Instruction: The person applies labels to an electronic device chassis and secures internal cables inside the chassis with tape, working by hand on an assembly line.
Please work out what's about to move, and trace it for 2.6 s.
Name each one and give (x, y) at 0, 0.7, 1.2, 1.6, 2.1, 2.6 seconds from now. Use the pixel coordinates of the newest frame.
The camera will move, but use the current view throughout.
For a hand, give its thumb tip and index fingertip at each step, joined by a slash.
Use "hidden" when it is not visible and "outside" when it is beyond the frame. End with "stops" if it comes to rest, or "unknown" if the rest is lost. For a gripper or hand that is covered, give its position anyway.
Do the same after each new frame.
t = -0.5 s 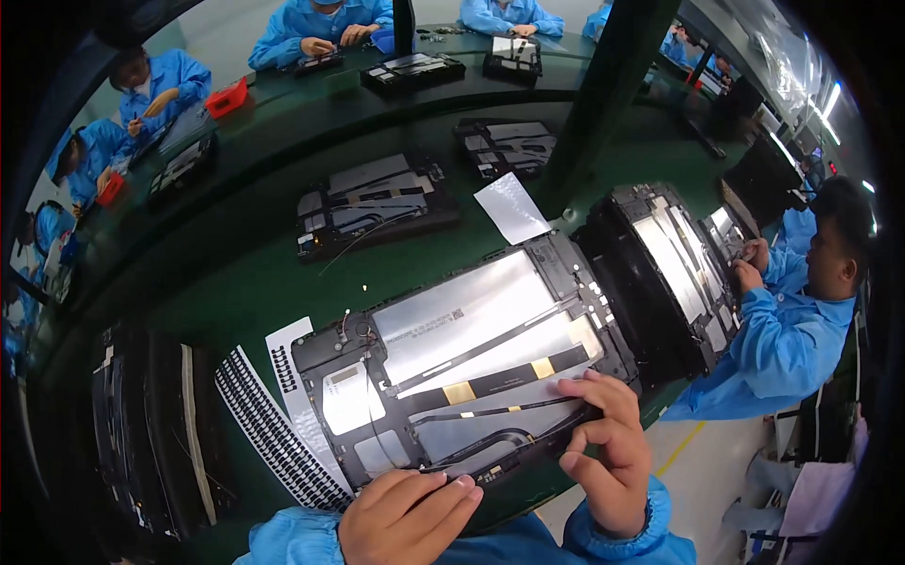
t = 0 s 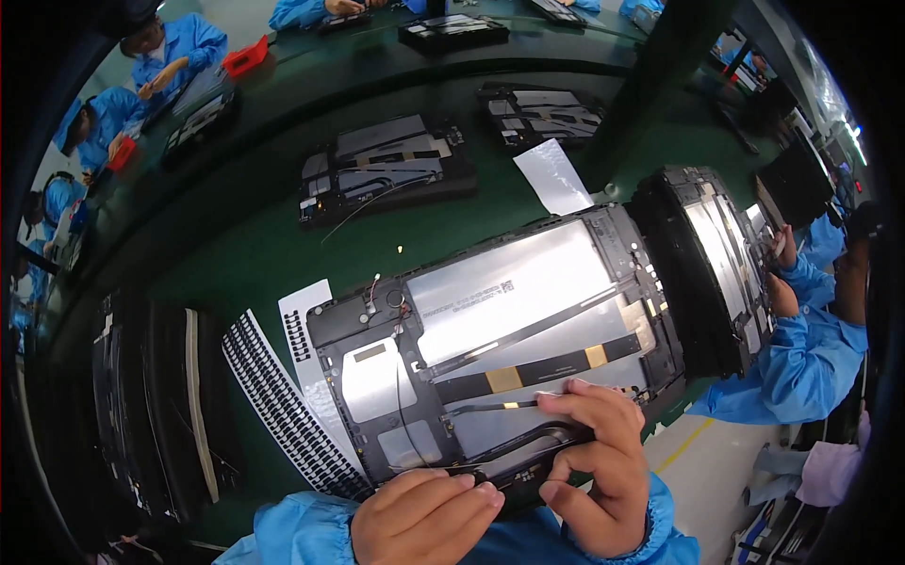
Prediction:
left hand: (474, 518)/(495, 507) (507, 524)/(522, 499) (527, 520)/(546, 479) (329, 422)/(339, 396) (331, 352)/(335, 330) (302, 361)/(301, 333)
right hand: (547, 494)/(560, 483) (568, 484)/(582, 470) (578, 469)/(583, 461) outside (335, 344)/(350, 341) outside

